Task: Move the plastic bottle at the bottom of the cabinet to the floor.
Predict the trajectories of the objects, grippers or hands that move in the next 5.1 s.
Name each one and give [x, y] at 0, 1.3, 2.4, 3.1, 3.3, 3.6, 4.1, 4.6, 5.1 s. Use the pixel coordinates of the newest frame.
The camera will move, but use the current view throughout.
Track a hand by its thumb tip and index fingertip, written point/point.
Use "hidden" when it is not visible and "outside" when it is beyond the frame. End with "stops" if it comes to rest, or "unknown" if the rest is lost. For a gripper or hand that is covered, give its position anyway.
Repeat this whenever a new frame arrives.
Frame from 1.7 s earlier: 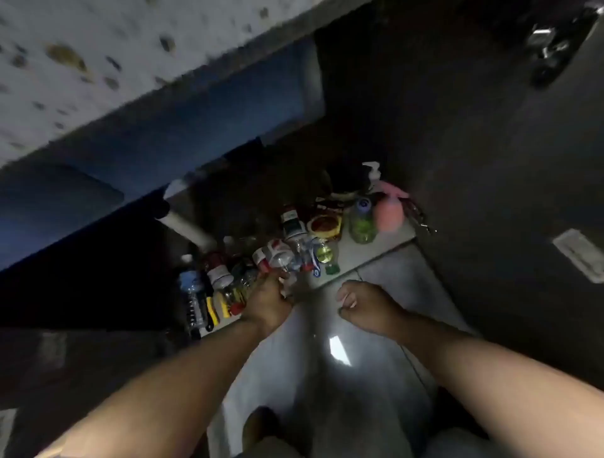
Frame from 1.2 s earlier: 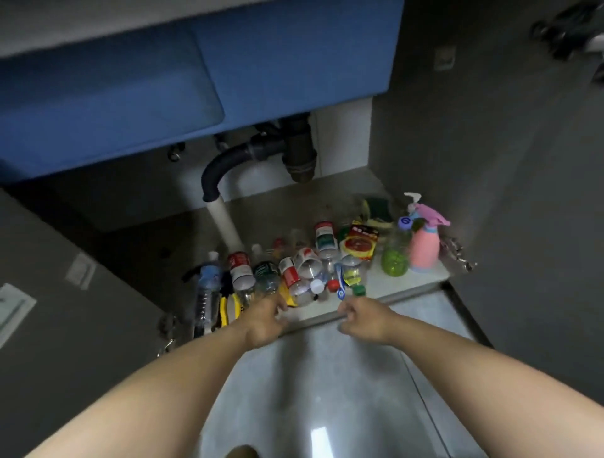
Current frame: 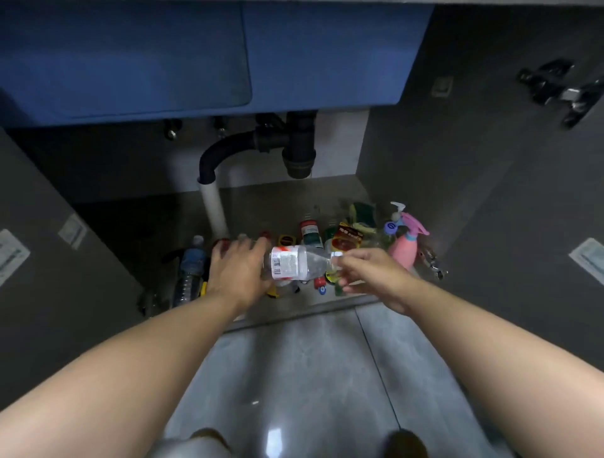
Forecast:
clear bottle with white cap and red-white label: [296, 263] [274, 238] [423, 343] [385, 333] [390, 337] [399, 337] [420, 334] [444, 326] [417, 305]
clear bottle with red cap and red picture label: [311, 233] [314, 243] [459, 399] [425, 325] [423, 333] [437, 317] [430, 305] stops
left hand: [280, 280]/[268, 244] [287, 246]/[279, 245] [401, 337]/[418, 358] [380, 347]/[369, 348] [385, 352]/[369, 353] [391, 367]/[380, 359] [398, 373]/[398, 362] [417, 374]/[404, 352] [397, 350]/[396, 344]
right hand: [333, 260]/[331, 268] [331, 247]/[337, 251] [444, 355]/[412, 387] [415, 368]/[421, 339] [426, 393]/[419, 355] [432, 374]/[435, 339] [407, 372]/[413, 371] [434, 372]/[451, 384] [425, 383]/[430, 382]

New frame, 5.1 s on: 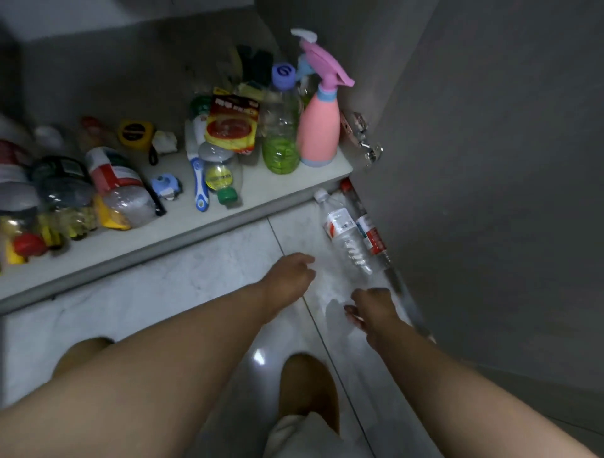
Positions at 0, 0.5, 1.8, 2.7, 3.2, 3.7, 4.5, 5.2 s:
clear bottle with green cap and green-white label: [215, 159] [215, 159] [268, 234] [307, 228] stops
clear bottle with red cap and red picture label: [116, 177] [116, 177] [146, 141] [275, 261] [293, 251] [287, 251] [282, 260] [282, 260]
clear bottle with red cap and red picture label: [16, 194] [16, 194] [16, 194] [16, 194] [16, 194] [16, 194] [16, 194] outside
clear bottle with white cap and dark green label: [64, 184] [64, 184] [64, 184] [64, 184] [64, 184] [64, 184] [64, 184] [54, 157]
left hand: [312, 267]/[314, 257] [120, 217]/[136, 205] [165, 212]/[169, 161] [287, 300]/[289, 263] [272, 299]/[289, 275] [239, 304]/[249, 292] [82, 233]/[89, 216] outside
right hand: [350, 296]/[357, 290] [233, 220]/[243, 217] [306, 293]/[301, 289] [310, 279]/[314, 281] [291, 295]/[316, 273] [296, 305]/[288, 264] [195, 252]/[186, 235] [28, 196]/[81, 186]

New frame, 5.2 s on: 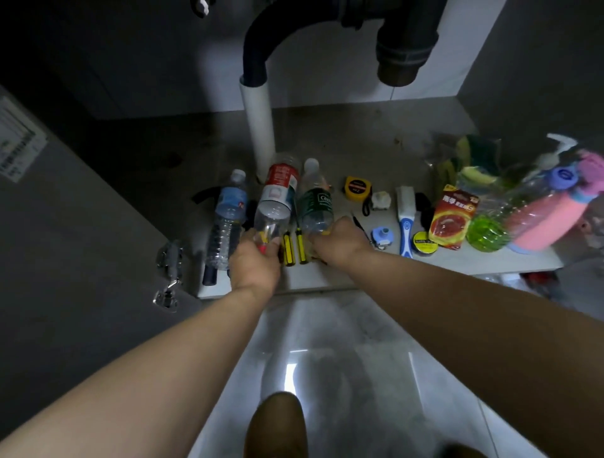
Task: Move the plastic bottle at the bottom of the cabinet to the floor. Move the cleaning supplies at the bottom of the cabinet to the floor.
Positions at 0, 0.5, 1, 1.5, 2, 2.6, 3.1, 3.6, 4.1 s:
clear bottle with red cap and red picture label: [276, 201] [427, 253] [445, 338] [479, 379] [504, 380] [522, 342] [511, 329] [525, 354] [525, 354]
clear bottle with white cap and dark green label: [315, 200] [480, 333] [460, 316] [553, 337] [555, 335] [551, 323] stops
red and yellow blister pack: [452, 218] [452, 218] [452, 218] [452, 218] [452, 218] [452, 218] [452, 218] [454, 215] [448, 206]
left hand: [274, 236]/[263, 233] [388, 290]/[384, 270] [404, 287]/[388, 303] [462, 298]/[445, 319] [486, 309]/[469, 327] [458, 300]/[452, 303] [415, 305]/[420, 300] [375, 292]/[389, 289] [306, 240]/[310, 225]
right hand: [309, 229]/[332, 227] [500, 424]/[490, 372] [469, 398]/[478, 372] [559, 389]/[597, 377] [561, 377]/[601, 369] [512, 355]/[546, 342] [499, 347]/[539, 326] [475, 256]/[459, 219] [448, 238]/[448, 201]

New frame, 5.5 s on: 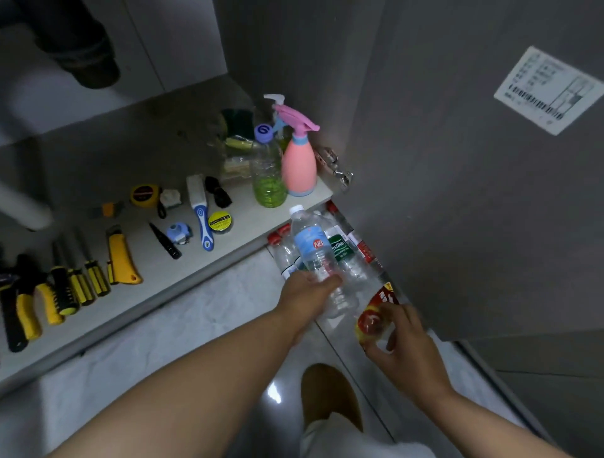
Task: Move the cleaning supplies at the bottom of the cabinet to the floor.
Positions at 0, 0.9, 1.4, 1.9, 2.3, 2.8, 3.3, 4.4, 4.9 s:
clear bottle with blue label: [316, 253] [271, 281] [270, 283] [268, 289] stops
red and yellow blister pack: [376, 314] [372, 316] [338, 267] [328, 252] [323, 254] stops
pink spray bottle: [299, 160] [299, 160] [299, 160] [299, 160] [299, 160] [297, 163] [305, 188] [245, 255] [284, 310]
purple-capped bottle of green liquid: [268, 169] [268, 169] [268, 169] [268, 169] [268, 169] [268, 169] [268, 169] [350, 237] [395, 308]
left hand: [343, 278]/[334, 280] [290, 299]/[274, 289] [283, 305]/[269, 291] [276, 310]/[279, 292] [229, 272]/[233, 264] [197, 227]/[208, 223] [257, 230]/[243, 200] [262, 253]/[244, 233] [320, 311]/[302, 261]
right hand: [361, 346]/[375, 312] [363, 335]/[380, 308] [336, 293]/[337, 261] [333, 273]/[327, 249] [326, 285]/[326, 274] [288, 132]/[300, 105] [281, 121]/[300, 126] [372, 198]/[375, 186] [416, 302]/[414, 298]

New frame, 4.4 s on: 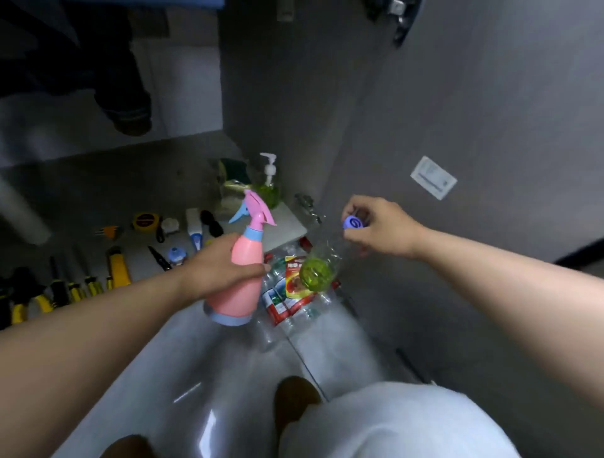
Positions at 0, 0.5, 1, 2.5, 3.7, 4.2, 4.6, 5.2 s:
pink spray bottle: [240, 274] [269, 322] [292, 329] [316, 337] stops
purple-capped bottle of green liquid: [327, 258] [355, 322] [345, 315] stops
clear bags of green and yellow sponges: [233, 182] [233, 182] [233, 182] [233, 182] [232, 190] [194, 221] [189, 221] [212, 233]
green soap dispenser with white pump: [268, 189] [268, 189] [268, 189] [268, 189] [268, 189] [268, 189] [259, 187] [277, 199]
left hand: [268, 264]/[253, 250] [307, 308]/[294, 273] [324, 333]/[318, 292] [225, 259]/[228, 257] [209, 185]/[192, 190] [189, 200]/[187, 206] [181, 198]/[174, 203] [222, 219]/[202, 206]
right hand: [345, 230]/[347, 222] [372, 312]/[371, 310] [345, 273]/[338, 291] [275, 241]/[274, 223] [238, 210]/[235, 204] [215, 246]/[208, 238] [258, 174]/[270, 166] [291, 171]/[294, 176]

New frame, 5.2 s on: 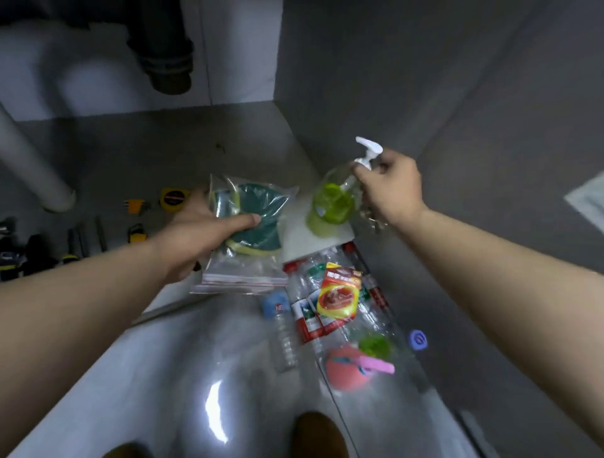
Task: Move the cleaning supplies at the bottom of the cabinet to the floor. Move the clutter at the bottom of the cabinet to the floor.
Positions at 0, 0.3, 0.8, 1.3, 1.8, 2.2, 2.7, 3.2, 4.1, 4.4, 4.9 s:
clear bags of green and yellow sponges: [247, 231] [315, 258] [394, 350] [352, 370] [463, 412] outside [431, 453] outside hidden hidden hidden
green soap dispenser with white pump: [337, 198] [450, 259] [428, 435] [395, 395] [391, 395] [391, 395] [391, 395] [391, 395] [391, 395] [391, 395] hidden
left hand: [263, 217]/[239, 194] [335, 238]/[280, 178] [422, 327]/[353, 242] [365, 350]/[325, 290] [461, 388]/[422, 331] [395, 367]/[375, 347] [305, 345]/[304, 340] [283, 362]/[290, 360] [35, 363]/[42, 321] [110, 293]/[114, 256] [205, 255]/[204, 225]
right hand: [360, 163]/[363, 171] [480, 201]/[495, 220] [456, 424]/[452, 415] [417, 406]/[423, 393] [439, 404]/[424, 365] outside [424, 441]/[425, 454] [422, 433]/[436, 434] [211, 304]/[212, 298] [244, 263]/[252, 230] [256, 209]/[263, 198]

